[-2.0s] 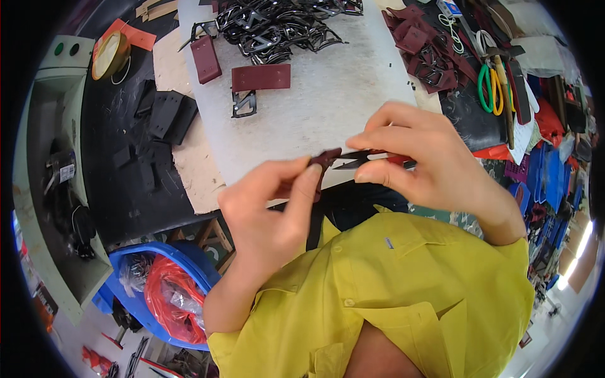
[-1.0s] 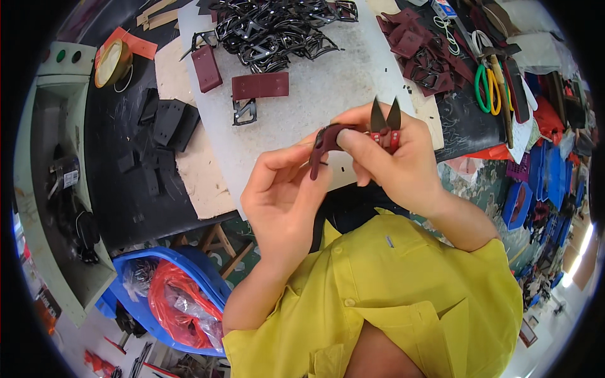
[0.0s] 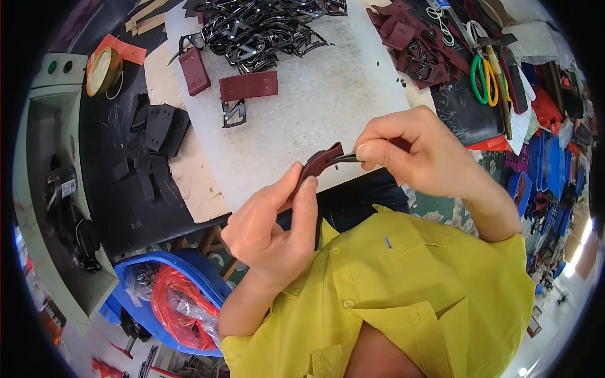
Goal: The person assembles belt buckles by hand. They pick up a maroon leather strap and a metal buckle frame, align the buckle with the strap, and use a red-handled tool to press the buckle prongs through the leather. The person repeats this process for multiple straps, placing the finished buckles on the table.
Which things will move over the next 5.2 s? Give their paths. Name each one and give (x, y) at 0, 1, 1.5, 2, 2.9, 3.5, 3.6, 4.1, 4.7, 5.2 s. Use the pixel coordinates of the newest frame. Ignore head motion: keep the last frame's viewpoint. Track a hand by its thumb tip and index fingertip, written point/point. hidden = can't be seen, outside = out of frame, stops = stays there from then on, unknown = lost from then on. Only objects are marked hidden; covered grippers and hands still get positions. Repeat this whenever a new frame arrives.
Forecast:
red-handled thread snips: (364, 156) (393, 149) (380, 119) (452, 55) (378, 72) (388, 72) (386, 72) (391, 83) (388, 104) (370, 191)
maroon strap with attached buckle: (319, 163) (313, 139) (328, 161) (395, 53) hidden hidden hidden hidden hidden hidden
dark metal buckle frame: hidden hidden hidden hidden (313, 91) (343, 90) (347, 89) (369, 93) stops
dark metal buckle frame: hidden hidden hidden hidden hidden hidden hidden hidden (320, 132) (322, 167)
left hand: (299, 177)/(288, 161) (296, 168)/(296, 142) (300, 163)/(310, 159) (264, 78)/(247, 67) (298, 99)/(283, 67) (252, 101)/(243, 86) (242, 83)/(234, 75) (297, 48)/(301, 33) (314, 129)/(308, 110) (311, 158)/(308, 146)
right hand: (368, 169)/(359, 153) (356, 163)/(361, 165) (352, 137)/(349, 153) (412, 53)/(405, 59) (335, 80)/(328, 74) (356, 86)/(355, 79) (362, 82)/(363, 76) (373, 83)/(376, 75) (347, 129)/(344, 115) (342, 175)/(346, 157)

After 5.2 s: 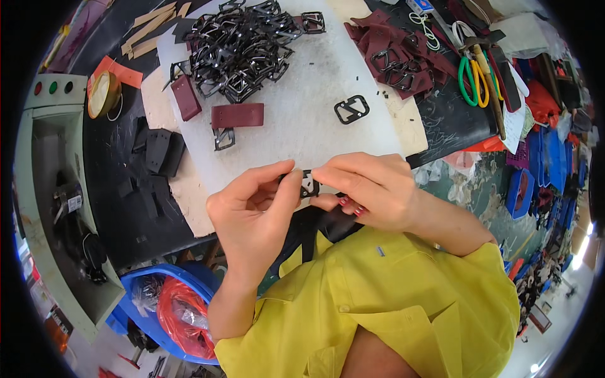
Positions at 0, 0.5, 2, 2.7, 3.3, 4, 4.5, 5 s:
red-handled thread snips: (351, 205) (347, 199) (367, 186) (386, 201) (366, 161) (359, 196) (365, 197) (357, 172)
dark metal buckle frame: (304, 184) (309, 187) (319, 150) (318, 200) (319, 190) (321, 196) (327, 188) (322, 203)
maroon leather strap: (237, 115) (237, 115) (234, 117) (277, 164) (309, 177) (308, 181) (316, 179) (316, 198)
left hand: (293, 177)/(290, 166) (310, 189)/(309, 165) (223, 115)/(212, 109) (257, 185)/(247, 160) (305, 209)/(295, 180) (294, 185)/(301, 169) (312, 204)/(310, 185) (313, 210)/(307, 190)
right hand: (325, 191)/(324, 174) (343, 172)/(324, 161) (332, 164)/(327, 148) (335, 204)/(327, 191) (328, 195)/(326, 181) (325, 200)/(333, 179) (336, 190)/(338, 175) (326, 215)/(331, 188)

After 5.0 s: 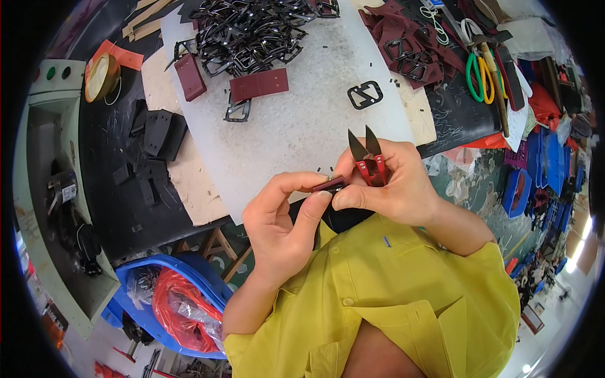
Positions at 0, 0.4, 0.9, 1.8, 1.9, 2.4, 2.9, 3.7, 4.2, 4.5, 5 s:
red-handled thread snips: (370, 158) (351, 152) (361, 143) (372, 153) (365, 155) (352, 172) (344, 165) (360, 142) (352, 190) (355, 151) (356, 158)
dark metal buckle frame: (333, 190) (327, 184) (316, 163) hidden hidden hidden hidden hidden hidden hidden (300, 151)
maroon leather strap: (327, 184) (325, 177) (312, 151) (323, 193) (316, 194) (307, 198) (297, 180) (281, 150) (312, 181) (292, 161) (304, 160)
left hand: (323, 197)/(317, 175) (319, 191)/(297, 160) (314, 187)/(311, 172) (312, 187)/(311, 168) (310, 190)/(306, 171) (300, 192)/(299, 175) (282, 177)/(279, 157) (271, 161)/(261, 143) (301, 187)/(301, 178) (268, 170)/(272, 161) (284, 178)/(282, 165)
right hand: (337, 202)/(342, 175) (332, 189)/(336, 174) (329, 179)/(338, 166) (327, 172)/(329, 160) (328, 176)/(328, 157) (357, 182)/(340, 166) (351, 180)/(337, 159) (319, 168)/(313, 146) (339, 181)/(313, 165) (349, 169)/(331, 130) (352, 168)/(342, 149)

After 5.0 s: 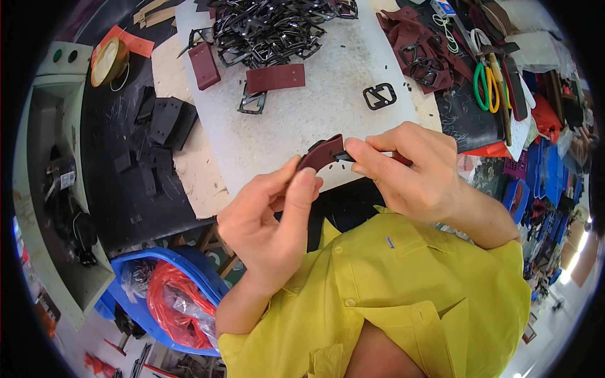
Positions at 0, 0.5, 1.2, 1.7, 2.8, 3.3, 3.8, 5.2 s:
red-handled thread snips: (371, 157) (356, 164) (406, 138) (389, 130) (350, 123) (361, 189) (364, 168) (397, 181)
dark metal buckle frame: (316, 146) (316, 146) (317, 146) (337, 166) hidden hidden hidden hidden
maroon leather strap: (320, 156) (309, 141) (325, 145) (338, 164) hidden hidden hidden hidden
dark metal buckle frame: (251, 102) (251, 102) (251, 102) (251, 102) (284, 139) (308, 165) (316, 159) (330, 174)
maroon leather strap: (276, 77) (276, 77) (276, 77) (276, 77) (276, 77) (276, 77) (276, 77) (307, 118)
left hand: (299, 172)/(296, 160) (283, 153)/(289, 137) (304, 173)/(307, 154) (306, 166)/(318, 157) (280, 144)/(272, 129) (298, 160)/(295, 151) (319, 157)/(311, 136) (283, 135)/(283, 122)
right hand: (366, 167)/(358, 147) (365, 167)/(365, 151) (366, 166)/(365, 164) (361, 145)/(359, 166) (311, 141)/(304, 121) (331, 180)/(327, 155) (347, 148)/(334, 129) (356, 172)/(344, 160)

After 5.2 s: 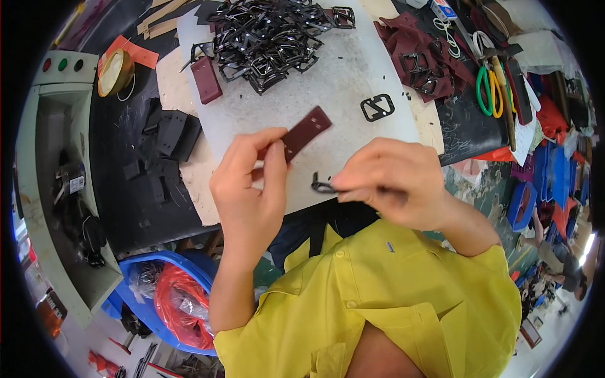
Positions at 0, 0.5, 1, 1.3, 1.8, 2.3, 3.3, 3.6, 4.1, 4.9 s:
red-handled thread snips: (390, 194) (387, 159) (391, 186) (385, 192) (382, 164) (386, 155) (383, 213) (394, 155) (357, 175) (346, 177)
dark metal buckle frame: (327, 186) (336, 181) (339, 189) (342, 189) (341, 192) (327, 169) (327, 179) hidden hidden hidden
maroon leather strap: (304, 132) (336, 161) (337, 169) (333, 175) (340, 184) (323, 158) (327, 177) (326, 191) (314, 195) (297, 185)
left hand: (282, 149)/(282, 137) (309, 191)/(311, 167) (327, 188)/(314, 157) (316, 181)/(322, 173) (336, 205)/(324, 177) (322, 190)/(316, 173) (308, 180)/(321, 166) (317, 189)/(317, 175) (306, 188)/(306, 182) (295, 183)/(293, 176)
right hand: (351, 185)/(339, 174) (347, 183)/(339, 171) (352, 191)/(355, 175) (349, 190)/(355, 172) (347, 203)/(353, 184) (344, 193)/(353, 170) (357, 191)/(352, 181) (353, 168)/(348, 159) (358, 186)/(349, 154) (356, 196)/(350, 170)

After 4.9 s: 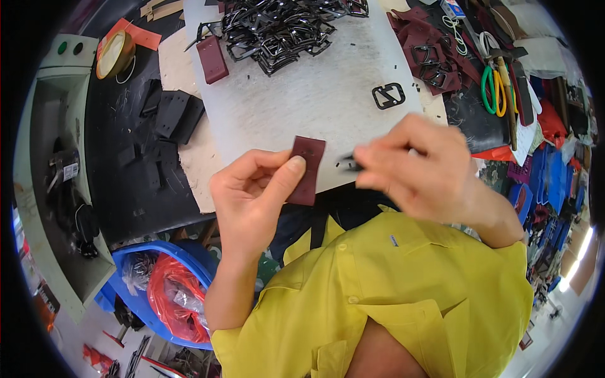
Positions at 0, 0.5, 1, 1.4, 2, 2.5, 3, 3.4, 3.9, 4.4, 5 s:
red-handled thread snips: (357, 163) (373, 149) (389, 136) (383, 164) (361, 157) (363, 162) (395, 167) (406, 126) (413, 113) (467, 91) (460, 86)
dark metal buckle frame: hidden (345, 174) hidden hidden hidden hidden (316, 130) (350, 152) (361, 138) (416, 104) (423, 122)
maroon leather strap: (305, 170) (347, 167) (324, 144) (335, 169) (325, 155) (336, 133) (318, 134) (346, 151) (355, 138) (419, 103) (423, 121)
left hand: (303, 168)/(301, 161) (329, 174)/(327, 168) (315, 171)/(297, 140) (315, 175)/(318, 169) (306, 171)/(308, 156) (299, 158)/(324, 145) (305, 155)/(310, 127) (317, 154)/(329, 145) (330, 134)/(345, 136) (381, 90)/(390, 110) (397, 116)/(401, 104)
right hand: (366, 183)/(362, 155) (357, 195)/(358, 179) (346, 156)/(334, 133) (360, 166)/(348, 141) (375, 169)/(368, 150) (364, 165)/(360, 152) (360, 169)/(361, 168) (376, 130)/(371, 153) (380, 121)/(371, 138) (452, 64)/(417, 85) (449, 99)/(434, 105)

